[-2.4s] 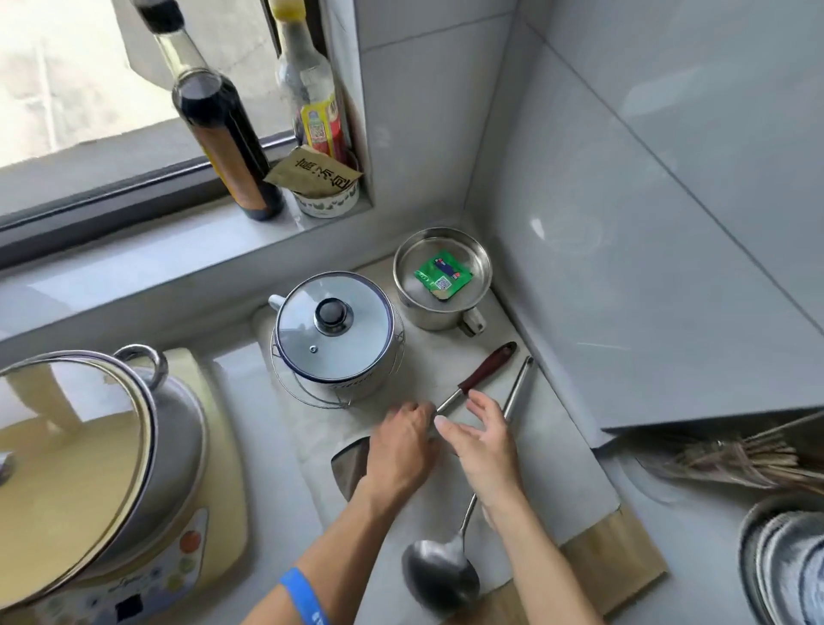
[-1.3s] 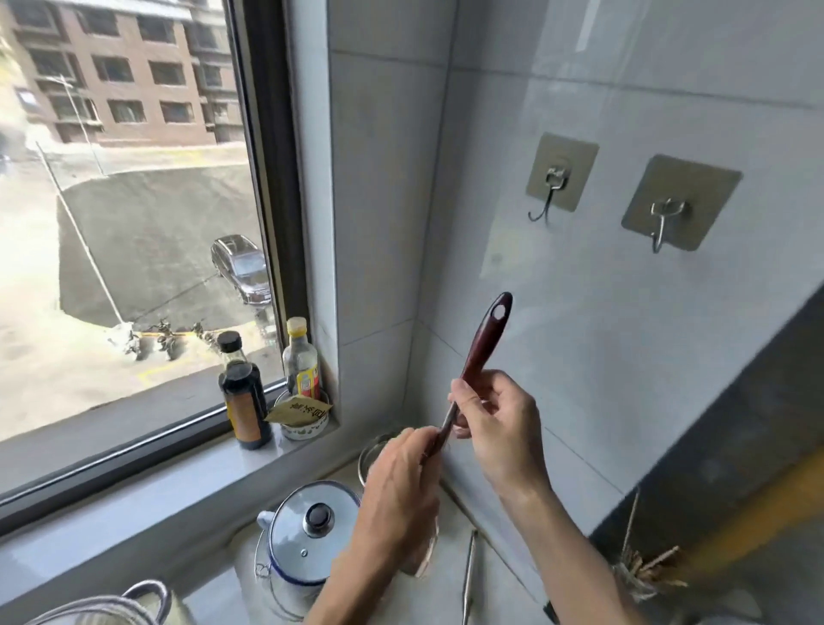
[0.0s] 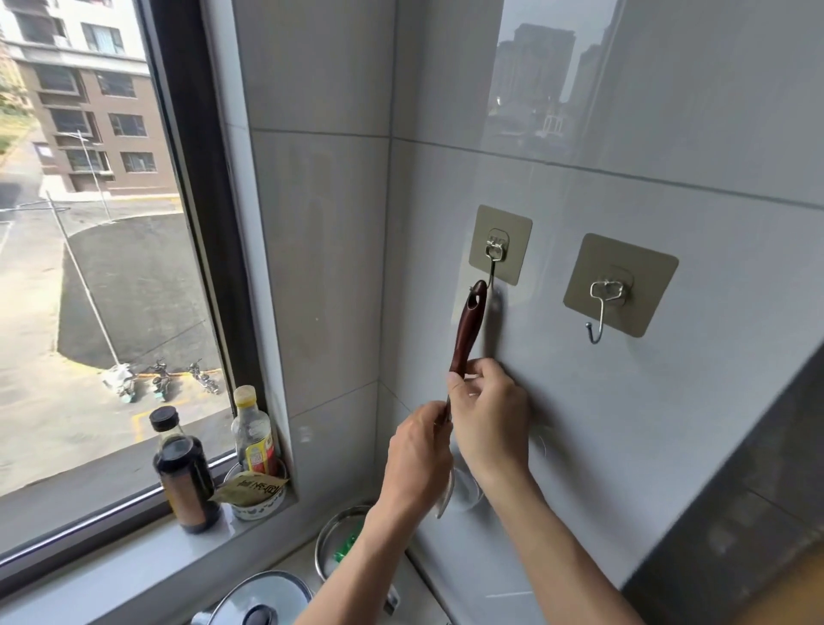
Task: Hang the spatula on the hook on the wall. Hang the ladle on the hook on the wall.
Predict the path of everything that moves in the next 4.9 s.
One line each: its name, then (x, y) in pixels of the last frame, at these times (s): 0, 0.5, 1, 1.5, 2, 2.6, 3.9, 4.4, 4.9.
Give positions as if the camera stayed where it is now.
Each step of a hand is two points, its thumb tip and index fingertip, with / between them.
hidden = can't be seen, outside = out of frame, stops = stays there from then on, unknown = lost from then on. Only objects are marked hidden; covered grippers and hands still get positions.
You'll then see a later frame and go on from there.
stainless steel ladle: outside outside outside outside outside (488, 549) (520, 500) (532, 494) (540, 479)
left hand: (446, 423)/(454, 429) (445, 419)/(451, 420) (430, 549)/(423, 537) outside outside (467, 613)/outside (497, 552)/(513, 568) (511, 544)/(511, 546) (520, 533)/(519, 530)
right hand: (455, 373)/(459, 372) (491, 450)/(491, 434) (472, 550)/(473, 530) outside outside (507, 461)/(494, 478) (531, 412)/(534, 447) (537, 425)/(537, 443) (540, 430)/(549, 444)

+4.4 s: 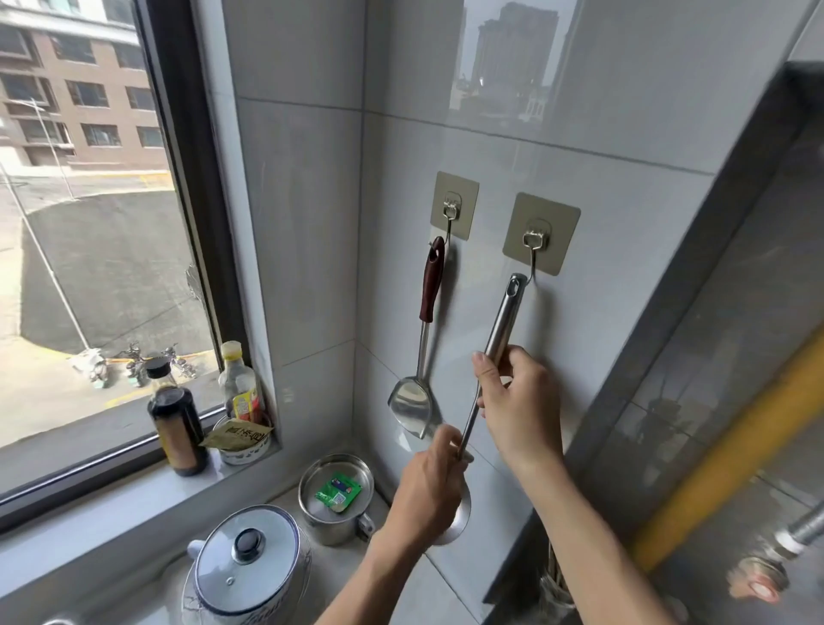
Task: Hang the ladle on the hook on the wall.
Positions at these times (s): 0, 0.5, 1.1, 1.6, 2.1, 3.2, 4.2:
stainless steel ladle: (475, 406) (484, 398) (486, 392) (487, 383) stops
left hand: (462, 455)/(461, 455) (472, 450)/(471, 448) (476, 446)/(474, 446) (423, 460)/(435, 423) (408, 455)/(416, 404) (406, 451)/(410, 398) (435, 499)/(437, 493)
right hand: (480, 350)/(481, 366) (483, 356)/(491, 369) (484, 378)/(495, 391) (464, 417)/(455, 411) (483, 448)/(468, 436) (480, 457)/(466, 446) (483, 451)/(465, 435)

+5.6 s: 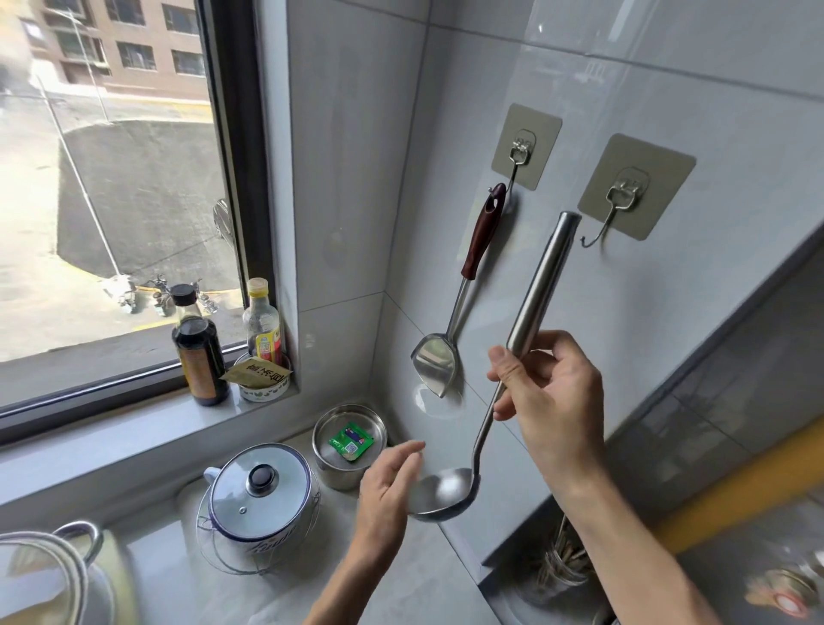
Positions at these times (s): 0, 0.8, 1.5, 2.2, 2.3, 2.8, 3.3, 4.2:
stainless steel ladle: (506, 374) (506, 370) (517, 376) (514, 369) (515, 367) (515, 359) stops
left hand: (425, 459)/(435, 450) (498, 406)/(493, 431) (502, 427)/(509, 420) (486, 432)/(489, 418) (486, 434)/(490, 416) (485, 436)/(476, 400) (455, 428)/(452, 378) (451, 376)/(448, 324)
right hand: (499, 343)/(511, 351) (489, 328)/(505, 340) (505, 342)/(525, 361) (506, 347)/(521, 359) (504, 348)/(522, 361) (499, 352)/(520, 361) (516, 391)/(536, 377) (520, 407)/(541, 384)

